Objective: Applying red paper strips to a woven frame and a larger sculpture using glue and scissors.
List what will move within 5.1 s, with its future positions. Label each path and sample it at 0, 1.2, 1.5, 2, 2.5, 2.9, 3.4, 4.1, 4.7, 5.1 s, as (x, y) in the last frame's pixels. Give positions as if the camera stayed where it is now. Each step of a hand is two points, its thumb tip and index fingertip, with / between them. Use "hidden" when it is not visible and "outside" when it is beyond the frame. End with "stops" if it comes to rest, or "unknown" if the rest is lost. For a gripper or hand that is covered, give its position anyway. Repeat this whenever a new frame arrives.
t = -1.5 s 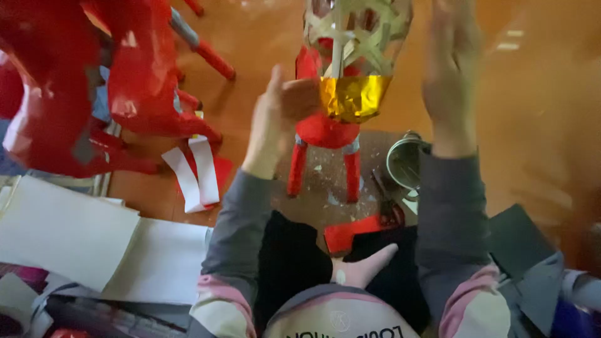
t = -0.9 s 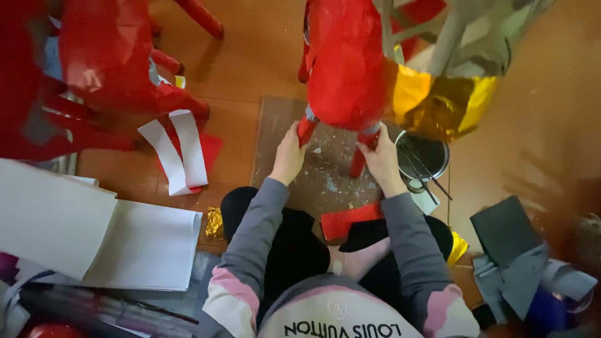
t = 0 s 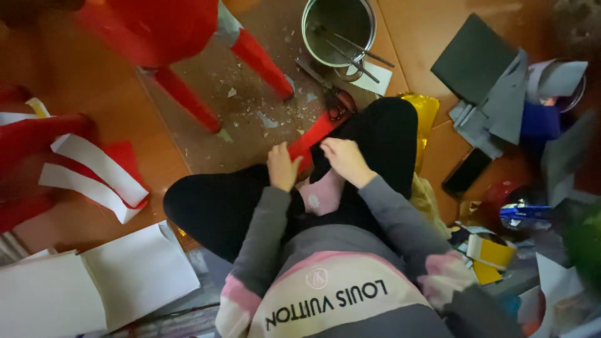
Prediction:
red paper strip with white back: hidden hidden hidden hidden hidden (279, 128) (272, 128) (267, 129) stops
thin glue stick: (353, 61) (353, 61) (353, 61) (353, 61) (347, 50) (345, 67) (322, 88) (259, 113) (293, 176) (284, 145)
left hand: (301, 158)/(286, 142) (304, 154)/(301, 147) (315, 144)/(310, 133) (297, 157)/(286, 145) (289, 149)/(288, 143) (274, 148)/(270, 146) (280, 148)/(275, 146) (278, 152)/(272, 150) (267, 148)/(267, 150) (271, 150)/(272, 150)
right hand: (321, 146)/(322, 148) (331, 160)/(327, 153) (315, 162)/(321, 126) (314, 121)/(311, 116) (362, 65)/(357, 60) (366, 93)/(361, 79) (339, 115)/(332, 107) (286, 137)/(276, 127) (316, 199)/(312, 188) (310, 170)/(297, 154)

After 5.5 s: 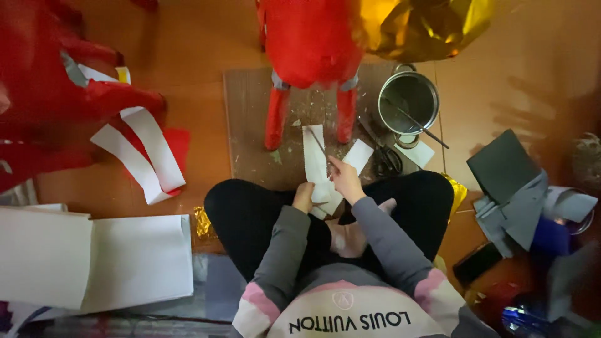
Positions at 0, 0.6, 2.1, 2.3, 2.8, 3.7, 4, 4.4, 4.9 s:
red paper horse sculpture with woven head: (319, 38) (319, 38) (319, 38) (319, 38) (340, 4) (361, 22) (388, 38) (369, 49) (376, 39)
red paper strip with white back: (316, 161) (320, 161) (338, 82) outside outside outside outside (438, 86) (439, 92)
thin glue stick: (320, 146) (338, 157) hidden hidden hidden hidden hidden hidden (478, 198)
left hand: (314, 179)/(311, 180) (317, 179)/(321, 180) (276, 77)/(267, 64) outside outside outside outside (281, 51)/(295, 49) (271, 57)/(292, 44)
right hand: (332, 170)/(327, 158) (351, 179)/(345, 166) (425, 51)/(380, 49) outside outside unknown

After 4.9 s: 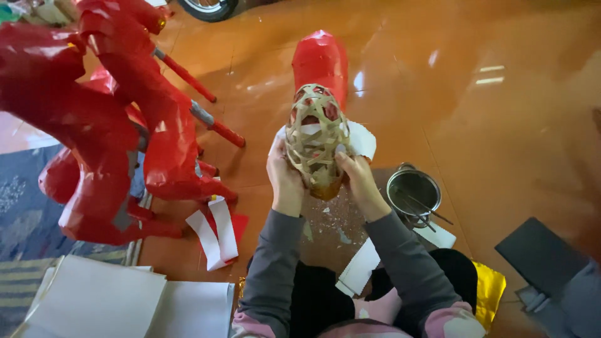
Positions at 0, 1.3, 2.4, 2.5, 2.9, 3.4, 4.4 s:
red paper horse sculpture with woven head: (317, 117) (331, 120) (319, 130) (318, 131) (317, 130) (319, 117) (334, 124)
red paper strip with white back: (359, 141) (358, 133) (310, 144) (310, 147) (320, 149) (325, 129) hidden
left hand: (281, 130)/(291, 126) (317, 161)/(293, 121) (302, 167)/(280, 128) (304, 171)/(280, 131) (275, 157)/(277, 129) (293, 113)/(285, 94) (318, 190)/(304, 170)
right hand: (336, 149)/(335, 138) (359, 135)/(350, 119) (339, 167)/(342, 115) (337, 168)/(341, 113) (339, 137)/(340, 115) (345, 116)/(344, 107) (326, 60)/(330, 70)

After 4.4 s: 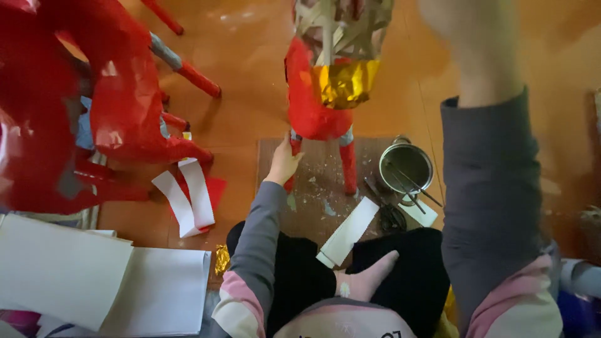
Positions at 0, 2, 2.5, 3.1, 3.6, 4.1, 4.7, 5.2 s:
red paper horse sculpture with woven head: (327, 80) hidden hidden (323, 88) (291, 70) (312, 59) (336, 52) (335, 61)
black-handled pinking scissors: (385, 208) (385, 208) (385, 208) (385, 208) (364, 204) (407, 194) (384, 33) (374, 40)
right hand: outside/(345, 9) (448, 251)/(445, 246) (442, 300)/(440, 298) (372, 228)/(373, 225) (362, 222)/(371, 200) (396, 213)/(397, 178) (422, 67)/outside (424, 40)/(395, 8)

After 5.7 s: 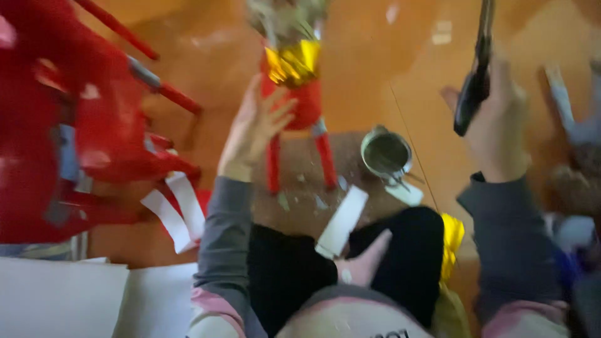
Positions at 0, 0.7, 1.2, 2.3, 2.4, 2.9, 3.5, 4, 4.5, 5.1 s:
stack of red and white paper strips: (342, 222) (350, 207) (348, 197) (328, 192) stops
red paper strip with white back: hidden hidden hidden (310, 201) (310, 204) (316, 197) (318, 208) (313, 207) (323, 212) (274, 174)
thin glue stick: (385, 165) (385, 165) (386, 158) (316, 191) (311, 187) (329, 237) (329, 199) (322, 194) (387, 180) (381, 166)
black-handled pinking scissors: (479, 66) hidden hidden hidden hidden hidden hidden (437, 222) stops
left hand: (255, 101)/(261, 76) (337, 236)/(327, 229) (326, 216)/(326, 221) (309, 220)/(307, 218) (311, 222)/(309, 219) (314, 217)/(315, 220) (335, 243)/(325, 231) (317, 222)/(315, 227) (325, 225)/(324, 228) (270, 175)/(271, 175)
right hand: (444, 93)/(475, 64) (451, 221)/(449, 216) (398, 185)/(393, 172) (338, 208)/(331, 201) (332, 202)/(324, 194) (352, 256)/(347, 248) (347, 219)/(338, 207) (336, 208)/(328, 197) (393, 194)/(387, 183) (306, 136)/(324, 111)

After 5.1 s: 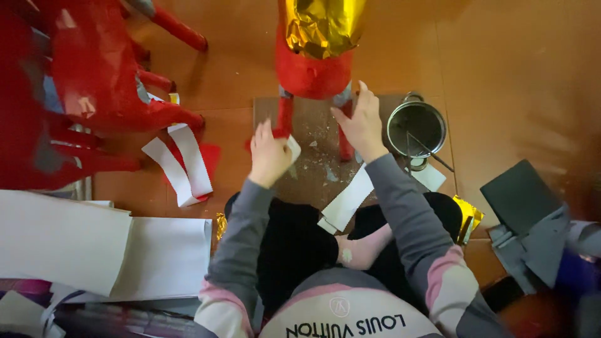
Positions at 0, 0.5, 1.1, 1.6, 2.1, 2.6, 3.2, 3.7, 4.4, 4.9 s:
red paper horse sculpture with woven head: (315, 52) (322, 55) (321, 54) (320, 0) (320, 0) (320, 0) (320, 0) (324, 5) outside outside
red paper strip with white back: (289, 147) (303, 122) (294, 127) (299, 143) (322, 155) (296, 102) (274, 35) outside outside outside
left hand: (286, 149)/(286, 148) (300, 112)/(300, 113) (296, 117)/(290, 117) (297, 137)/(290, 148) (313, 143)/(319, 146) (294, 139)/(289, 127) (246, 30)/(271, 16) outside outside outside
right hand: (334, 110)/(361, 82) (342, 97)/(349, 78) (334, 101)/(347, 80) (338, 157)/(337, 145) (360, 170)/(315, 174) (320, 99)/(282, 91) (332, 31)/(314, 1) outside outside (379, 5)/outside

